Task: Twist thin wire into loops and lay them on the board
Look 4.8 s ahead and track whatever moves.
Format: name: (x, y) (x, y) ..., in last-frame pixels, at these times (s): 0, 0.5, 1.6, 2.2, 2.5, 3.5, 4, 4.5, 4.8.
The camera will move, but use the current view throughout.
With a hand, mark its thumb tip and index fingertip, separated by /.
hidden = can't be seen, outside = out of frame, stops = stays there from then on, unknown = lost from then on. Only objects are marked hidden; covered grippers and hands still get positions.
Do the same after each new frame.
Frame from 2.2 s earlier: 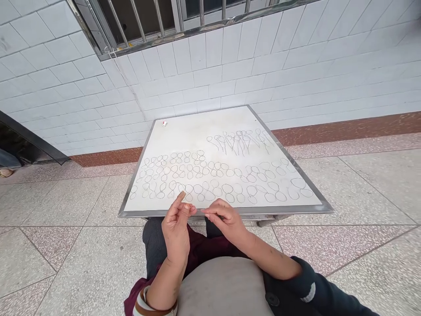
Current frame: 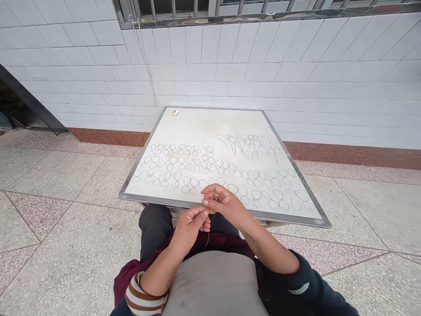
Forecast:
thin looped wire: (207, 223) (208, 207) (210, 213) (198, 208) (198, 205) (265, 148) (266, 145) (258, 144) hidden
left hand: (210, 211)/(212, 221) (211, 215)/(215, 216) (209, 209)/(202, 193) (195, 203)/(183, 189) (196, 197)/(184, 187) unknown
right hand: (204, 202)/(203, 195) (209, 190)/(211, 185) (206, 200)/(206, 189) (202, 208)/(203, 202) (201, 211)/(200, 209) (265, 151)/(264, 153) (264, 149)/(267, 148) (257, 149)/(256, 149) (224, 154)/(222, 156)

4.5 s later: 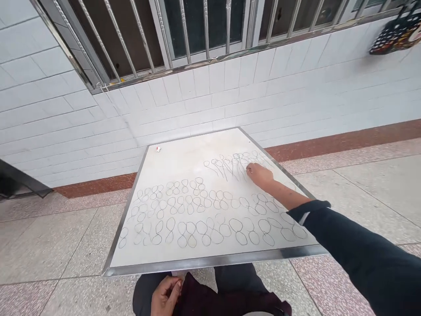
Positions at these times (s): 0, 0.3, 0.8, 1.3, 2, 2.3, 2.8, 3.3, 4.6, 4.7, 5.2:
thin looped wire: hidden (208, 188) (204, 185) (193, 183) (181, 247) (183, 253) (188, 259) (185, 271) (192, 265) (193, 262) (195, 262)
left hand: (183, 282)/(184, 285) (176, 286)/(180, 288) (168, 287)/(172, 284) (161, 282)/(164, 274) (175, 255)/(163, 227) (181, 257)/(168, 229) (188, 262)/(179, 234) (162, 262)/(144, 238) (189, 259)/(172, 239) (189, 258)/(173, 237) (193, 258)/(178, 238)
right hand: (248, 171)/(247, 171) (216, 186)/(214, 189) (203, 187)/(205, 184) (200, 188)/(200, 189) (191, 245)/(191, 248) (192, 248)/(190, 248) (197, 256)/(191, 262) (206, 258)/(208, 258) (196, 269)/(194, 273) (198, 267)/(191, 272) (198, 265)/(193, 270)

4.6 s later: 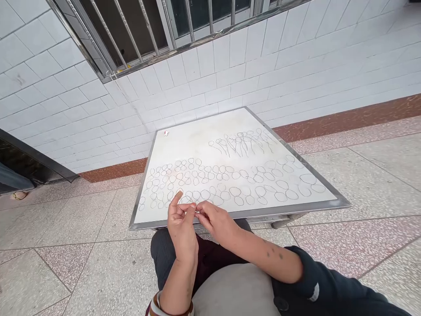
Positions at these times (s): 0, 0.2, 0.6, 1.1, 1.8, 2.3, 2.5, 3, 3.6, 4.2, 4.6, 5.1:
thin looped wire: (196, 209) (197, 208) (199, 208) (194, 212) (189, 217) (182, 220) (182, 220) (181, 225) (200, 227) (206, 229) (206, 224) (213, 201)
left hand: (193, 203)/(180, 193) (194, 203)/(181, 192) (197, 203)/(185, 193) (192, 205)/(181, 194) (183, 205)/(171, 193) (173, 205)/(161, 195) (171, 207)/(159, 197) (170, 209)/(157, 199) (202, 219)/(184, 195) (206, 226)/(195, 205) (208, 230)/(201, 210) (211, 232)/(204, 212)
right hand: (199, 213)/(198, 216) (201, 212)/(196, 215) (201, 210)/(197, 215) (201, 214)/(193, 216) (200, 220)/(193, 224) (202, 229)/(192, 229) (202, 229)/(192, 230) (202, 237)/(194, 239) (199, 215)/(196, 216) (204, 223)/(203, 217) (208, 214)/(207, 211) (214, 195)/(215, 194)

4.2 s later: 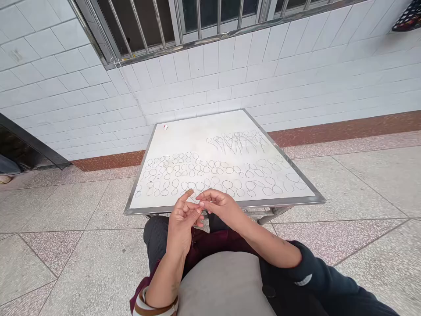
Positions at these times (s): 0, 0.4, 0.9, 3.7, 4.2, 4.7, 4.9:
thin looped wire: (199, 209) (200, 205) (208, 185) (201, 144) stops
thin looped wire: hidden hidden hidden (196, 158) (189, 160) (176, 182) (179, 185)
left hand: (200, 206)/(191, 190) (201, 210)/(195, 195) (204, 212)/(198, 197) unknown
right hand: (199, 203)/(197, 200) (202, 196)/(202, 194) (209, 180)/(210, 180) (197, 159)/(199, 159) (190, 162)/(193, 167) (178, 184)/(180, 188) (179, 189)/(183, 191)

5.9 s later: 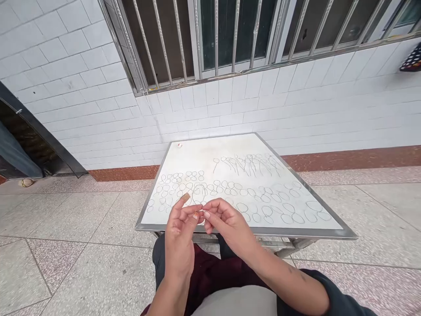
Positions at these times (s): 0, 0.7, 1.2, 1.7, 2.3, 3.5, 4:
thin looped wire: (201, 207) (195, 209) (201, 215) (201, 216) (202, 231) (200, 220) (193, 219)
left hand: (196, 211)/(187, 196) (193, 212)/(183, 198) (202, 220)/(193, 204) (200, 220)/(195, 206) (201, 225)/(201, 213) (196, 218)/(188, 206) (183, 207)/(173, 198)
right hand: (203, 210)/(204, 211) (199, 216)/(198, 218) (205, 210)/(196, 209) (205, 209)/(202, 212) (203, 214)/(199, 219) (205, 221)/(199, 220) (200, 227)/(201, 230)

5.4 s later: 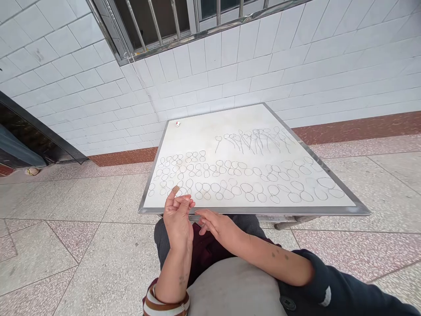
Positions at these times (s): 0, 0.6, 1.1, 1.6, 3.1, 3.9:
thin looped wire: (193, 208) (197, 203) (199, 203) (198, 204) (203, 208) (199, 213)
left hand: (188, 196)/(177, 187) (194, 198)/(183, 189) (194, 198)/(184, 187) (196, 200)/(188, 189) (201, 203)/(193, 191) (197, 205)/(190, 192)
right hand: (204, 220)/(193, 216) (202, 210)/(195, 205) (203, 212)/(196, 205) (202, 212)/(198, 211) (207, 210)/(204, 216) (205, 217)/(195, 217)

